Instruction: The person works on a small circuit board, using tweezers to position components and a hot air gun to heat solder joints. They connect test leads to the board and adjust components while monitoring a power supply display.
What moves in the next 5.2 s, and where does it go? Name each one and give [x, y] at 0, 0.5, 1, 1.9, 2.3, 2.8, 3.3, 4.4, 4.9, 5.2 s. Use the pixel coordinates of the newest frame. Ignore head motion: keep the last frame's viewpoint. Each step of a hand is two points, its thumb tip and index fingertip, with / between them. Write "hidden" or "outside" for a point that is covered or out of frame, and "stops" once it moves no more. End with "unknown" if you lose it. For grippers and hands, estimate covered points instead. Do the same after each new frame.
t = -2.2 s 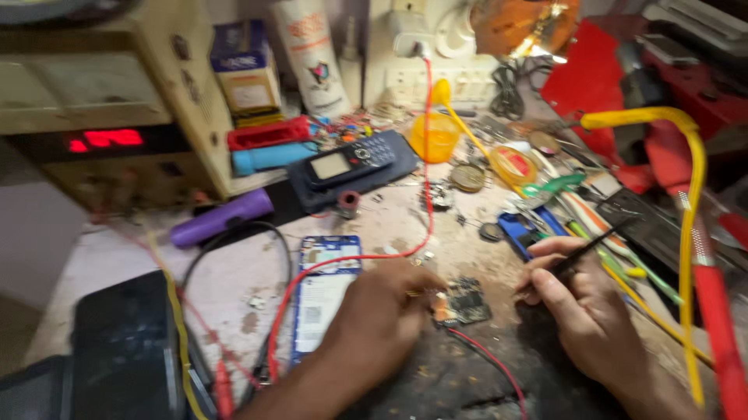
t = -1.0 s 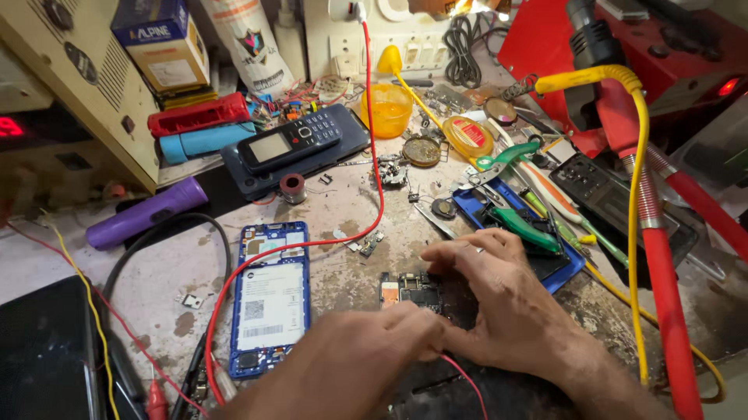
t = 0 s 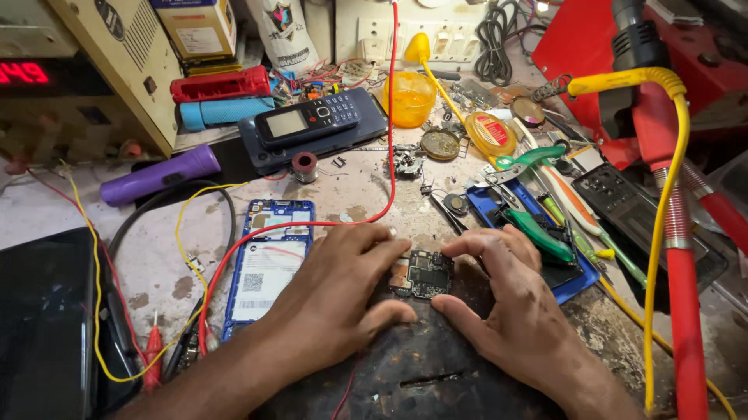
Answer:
small phone circuit board: [421, 274] [438, 263] [431, 269] [415, 256] [425, 262] stops
black tweezers: [451, 220] [451, 220] [451, 220] [451, 220] [451, 220] [451, 220] [451, 220] [436, 181] [445, 28] [441, 42]
red and black hot air gun: [652, 111] [652, 111] [652, 111] [652, 111] [652, 111] [641, 101] outside outside [665, 308] [665, 304]
left hand: [410, 314]/[403, 240] [411, 280]/[411, 255] [403, 257]/[415, 243] [395, 273]/[390, 227] [409, 271]/[404, 229] [345, 185]/[371, 164] [395, 223]/[417, 202] [449, 135]/[439, 124] [463, 51]/[462, 30] [444, 67]/[437, 55]
right hand: [439, 301]/[452, 250] [445, 298]/[467, 232] [467, 272]/[451, 241] [464, 309]/[488, 323] outside [718, 142]/[632, 122] outside outside/[730, 293] [726, 306]/[636, 275] [714, 319]/[617, 291]

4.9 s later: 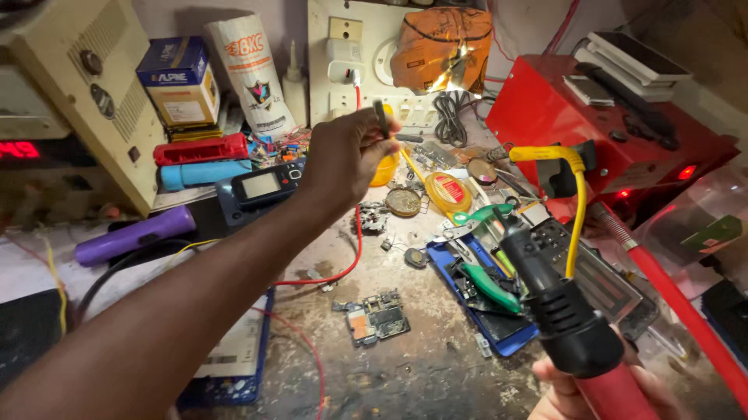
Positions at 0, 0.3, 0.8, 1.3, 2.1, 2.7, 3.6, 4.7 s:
black tweezers: [382, 124] [388, 127] [398, 142] [360, 162] [342, 282] [345, 284] [317, 237] [328, 182]
red and black hot air gun: [590, 362] [591, 358] [576, 362] [578, 342] [471, 321] [431, 253] [468, 238] [512, 210]
left hand: [400, 140]/[398, 124] [393, 146]/[387, 136] [396, 147]/[394, 149] [368, 175]/[367, 165] [351, 310]/[354, 299] [353, 306]/[354, 294] [331, 256]/[333, 248] [344, 186]/[341, 189]
right hand: [649, 357]/[575, 329] [641, 370]/[561, 345] [630, 378]/[573, 328] [630, 358]/[600, 311] [545, 315]/[573, 246] [473, 224]/[498, 178] [517, 219]/[556, 175] [546, 217]/[603, 188]

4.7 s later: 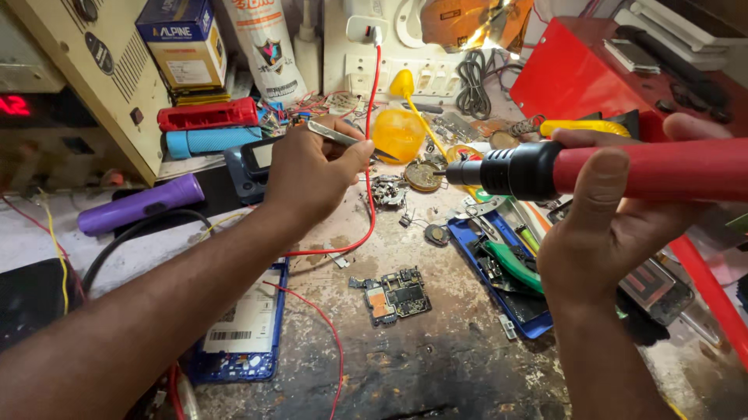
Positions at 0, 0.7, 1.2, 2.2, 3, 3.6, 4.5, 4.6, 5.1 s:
small phone circuit board: [395, 296] [395, 296] [395, 296] [418, 314] [420, 308] [420, 308] [420, 308] [420, 308] [424, 315]
black tweezers: [351, 142] [341, 262] [339, 276] hidden [332, 298] [350, 281] [348, 282] [349, 288] [396, 298]
red and black hot air gun: [573, 170] [553, 222] [484, 190] [497, 210] [500, 222] [499, 226] [498, 229] [495, 231] [526, 207]
left hand: [368, 146]/[364, 150] [351, 275]/[344, 254] [359, 293]/[356, 273] [374, 256]/[370, 257] [366, 320]/[365, 302] [369, 303]/[363, 285] [369, 306]/[363, 287] [372, 310]/[367, 290] [391, 335]/[362, 316]
right hand: [605, 182]/[675, 151] [593, 203]/[546, 199] [520, 185]/[539, 131] [527, 196]/[506, 208] [523, 206]/[502, 216] [519, 213]/[499, 216] [520, 218]/[497, 221] [518, 218]/[495, 221] [555, 198]/[515, 207]

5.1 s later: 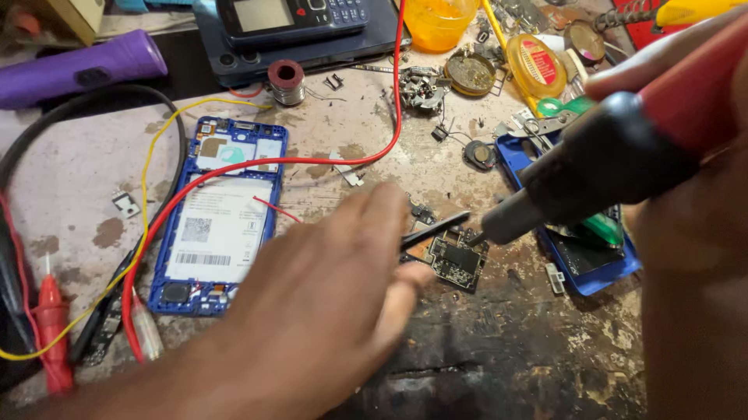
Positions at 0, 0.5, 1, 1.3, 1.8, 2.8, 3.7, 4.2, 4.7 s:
small phone circuit board: [453, 258] [472, 267] [462, 256] stops
black tweezers: [423, 234] [477, 256] [405, 92] [352, 155] [364, 188] stops
red and black hot air gun: [666, 123] outside [652, 115] [617, 124] [601, 126] [612, 129] [595, 131] [592, 131] [600, 133]
left hand: [413, 279]/[377, 252] [468, 304]/[449, 194] [416, 157]/[445, 139] [387, 180]/[394, 162] [395, 223]/[399, 192] [388, 224]/[396, 198] [374, 219]/[384, 204] [385, 219]/[394, 198] [377, 219]/[384, 200]
right hand: outside/[627, 125] outside/[675, 89] [739, 100]/[607, 124] [689, 109]/[584, 133] [697, 101]/[589, 127] [698, 138]/[664, 91] [680, 140]/[700, 51] [668, 138]/[716, 27] [673, 132]/[656, 77]

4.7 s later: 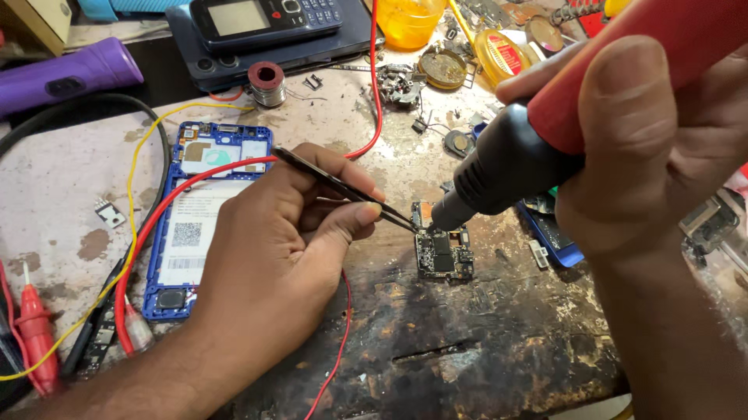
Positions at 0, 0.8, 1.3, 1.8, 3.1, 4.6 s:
left hand: [359, 214]/[364, 195] [367, 213]/[363, 195] [370, 212]/[366, 191] [370, 208]/[363, 190] [371, 207]/[368, 190] [376, 206]/[370, 185]
right hand: [615, 110]/[600, 63] [606, 109]/[609, 60] [597, 112]/[605, 60] [595, 107]/[614, 50] [576, 110]/[614, 41] [565, 111]/[623, 28]

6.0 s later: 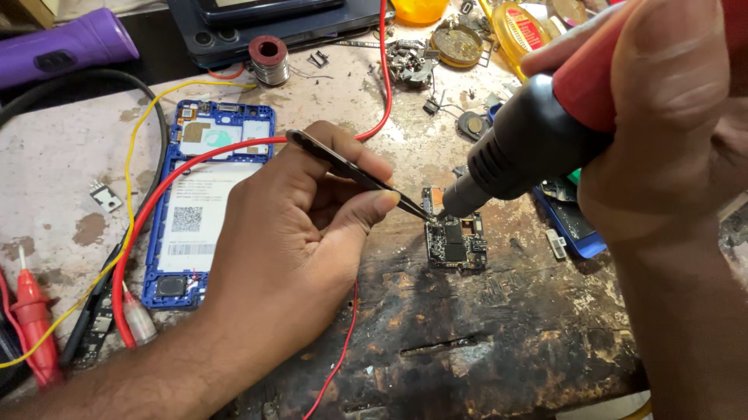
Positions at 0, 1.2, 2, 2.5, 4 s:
right hand: [596, 92]/outside [603, 91]/outside [628, 79]/outside [629, 72]/outside [618, 67]/outside

